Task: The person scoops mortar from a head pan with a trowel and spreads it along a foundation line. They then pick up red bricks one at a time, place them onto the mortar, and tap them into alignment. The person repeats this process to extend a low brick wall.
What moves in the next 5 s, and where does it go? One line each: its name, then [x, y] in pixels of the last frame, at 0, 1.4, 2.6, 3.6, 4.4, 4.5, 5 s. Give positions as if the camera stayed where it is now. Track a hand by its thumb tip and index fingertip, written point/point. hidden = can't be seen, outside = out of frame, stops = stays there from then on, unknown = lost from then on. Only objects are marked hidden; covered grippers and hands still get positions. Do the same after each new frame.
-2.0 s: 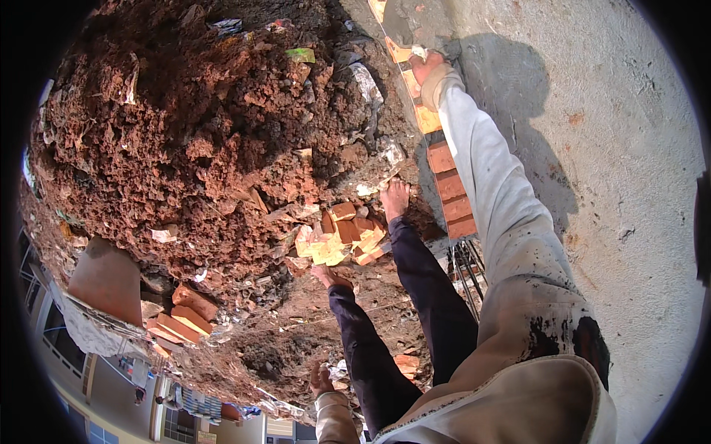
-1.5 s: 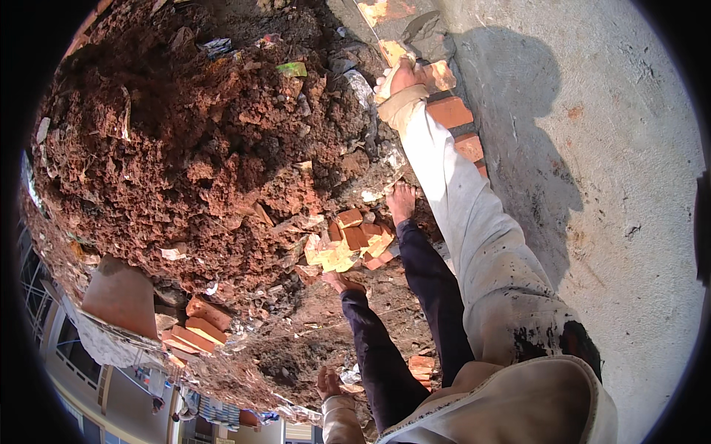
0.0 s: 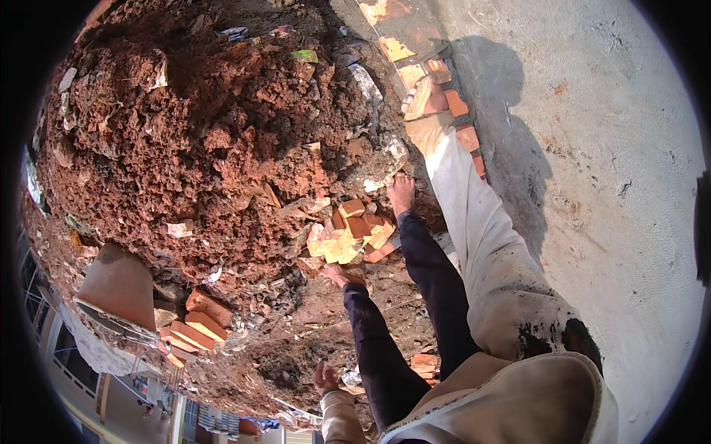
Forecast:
steel trowel with wooden handle: [433, 60] [121, 307] [471, 113] [452, 66] [445, 77] [451, 79] [427, 93]
left hand: [327, 367]/[319, 362] [375, 347]/[370, 344] [322, 357]/[318, 352] [344, 365]/[337, 358] [349, 368]/[342, 363] [345, 370]/[338, 364] [334, 370]/[327, 366]
right hand: [433, 78]/[417, 82] [128, 312]/[130, 303] [480, 155]/[487, 136] [478, 108]/[467, 90] [472, 101]/[465, 89] [466, 109]/[465, 96] [429, 125]/[438, 116]

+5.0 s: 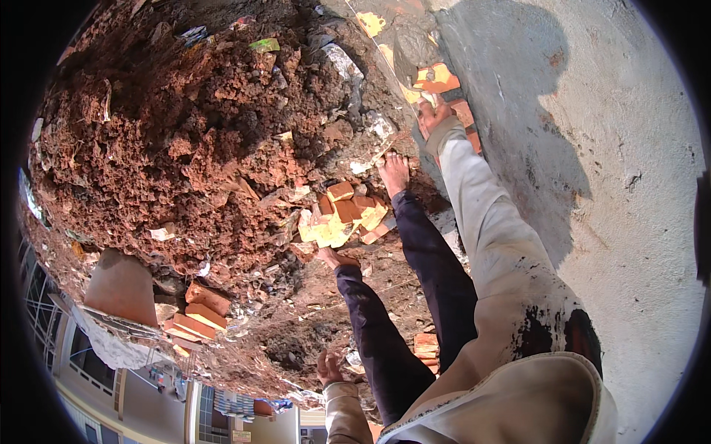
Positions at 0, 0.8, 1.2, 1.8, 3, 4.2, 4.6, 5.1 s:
steel trowel with wooden handle: [413, 69] [434, 56] [429, 69] [415, 64] [454, 79] [437, 98] [454, 99] [443, 92]
left hand: [330, 355]/[324, 350] [319, 349]/[310, 342] [319, 351]/[311, 344] [322, 347]/[314, 341] [329, 349]/[321, 344] [331, 347]/[327, 340] [338, 345]/[333, 340] [338, 345]/[333, 339]
right hand: [417, 102]/[427, 92] [422, 77]/[419, 81] [434, 101]/[440, 104] [414, 104]/[427, 93] [464, 107]/[471, 102] [436, 143]/[451, 126] [464, 142]/[475, 123] [460, 125]/[469, 109]

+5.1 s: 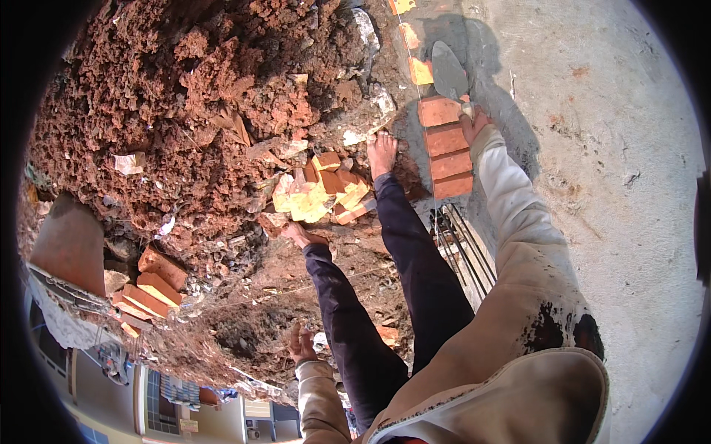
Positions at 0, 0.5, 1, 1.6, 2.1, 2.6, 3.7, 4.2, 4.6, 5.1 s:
steel trowel with wooden handle: [452, 80] [444, 83] [469, 78] [461, 93] [451, 105] [454, 81] [465, 83] [334, 93] hidden [74, 228]
left hand: [303, 329]/[297, 323] [303, 328]/[296, 322] [303, 330]/[295, 322] [283, 320]/[274, 314] [282, 328]/[272, 320] [298, 328]/[287, 320] [296, 318]/[289, 312] [279, 326]/[277, 318] [304, 318]/[303, 312] [326, 323]/[325, 318]
right hand: [462, 113]/[472, 102] [461, 115]/[469, 103] [470, 118]/[479, 109] [441, 126]/[441, 111] [440, 126]/[445, 126] [443, 119]/[450, 106] [462, 108]/[473, 109] [378, 205]/[382, 162] [61, 294]/[51, 286] [72, 227]/[75, 228]

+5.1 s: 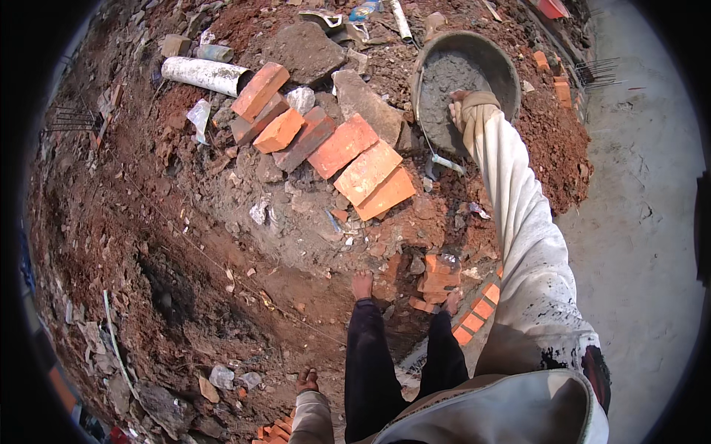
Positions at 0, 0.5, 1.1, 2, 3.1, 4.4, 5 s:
steel trowel with wooden handle: [450, 93] [497, 96] [504, 304] [479, 303] [506, 279] [497, 295] [503, 284]
left hand: [308, 368]/[304, 364] [296, 348]/[291, 341] [317, 326]/[312, 321] [447, 316]/[442, 307] [467, 295]/[474, 288] [461, 298]/[468, 293] [457, 292]/[463, 286]
right hand: [452, 92]/[451, 96] [498, 138]/[496, 125] [496, 330]/[498, 321] [475, 307]/[469, 305] [500, 281]/[496, 276] [490, 297]/[488, 294] [488, 298]/[494, 296]

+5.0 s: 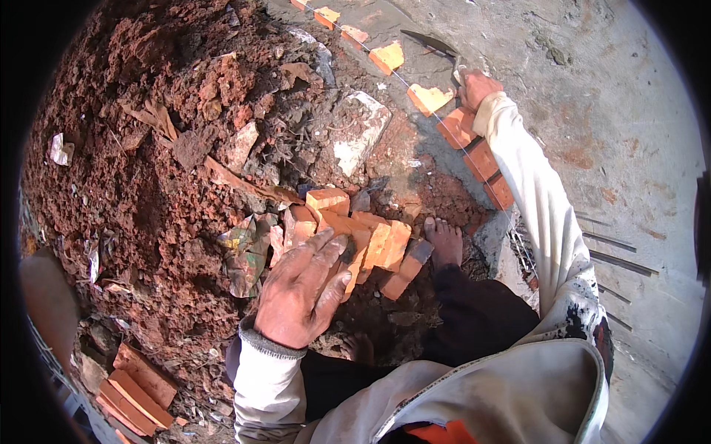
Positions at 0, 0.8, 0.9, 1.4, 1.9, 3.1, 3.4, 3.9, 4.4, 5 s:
steel trowel with wooden handle: [442, 51] [463, 72] [460, 95] [486, 72] [477, 53] [446, 86] [463, 95] [449, 79] [430, 109] [457, 116]
left hand: [341, 276]/[336, 242] [328, 269]/[323, 238] [319, 271]/[312, 241] [326, 265]/[318, 236] [327, 269]/[320, 240] [326, 264]/[317, 236] [318, 269]/[309, 237] [326, 266]/[317, 236] [328, 262]/[321, 232] [317, 263]/[314, 238]
right hand: [466, 92]/[465, 77] [495, 117]/[493, 99] [495, 136]/[495, 119] [508, 114]/[509, 97] [487, 103]/[493, 91] [472, 106]/[477, 105] [487, 121]/[483, 120] [469, 101]/[477, 102] [437, 153]/[448, 138] [464, 153]/[457, 155]

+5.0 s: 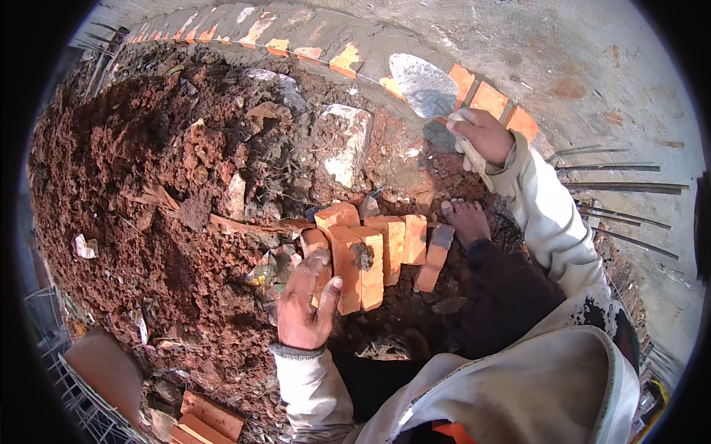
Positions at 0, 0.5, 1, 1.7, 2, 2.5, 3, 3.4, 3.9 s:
steel trowel with wooden handle: [431, 93] [400, 77] [430, 82] [479, 67] [464, 43] [451, 52] [464, 56] [489, 79] [455, 80]
right hand: [452, 127]/[448, 131] [415, 83]/[411, 94] [457, 93]/[441, 103] [510, 104]/[511, 91] [487, 88]/[493, 79] [478, 92]/[483, 84] [481, 91]/[488, 83] [517, 119]/[525, 111] [487, 119]/[493, 108]

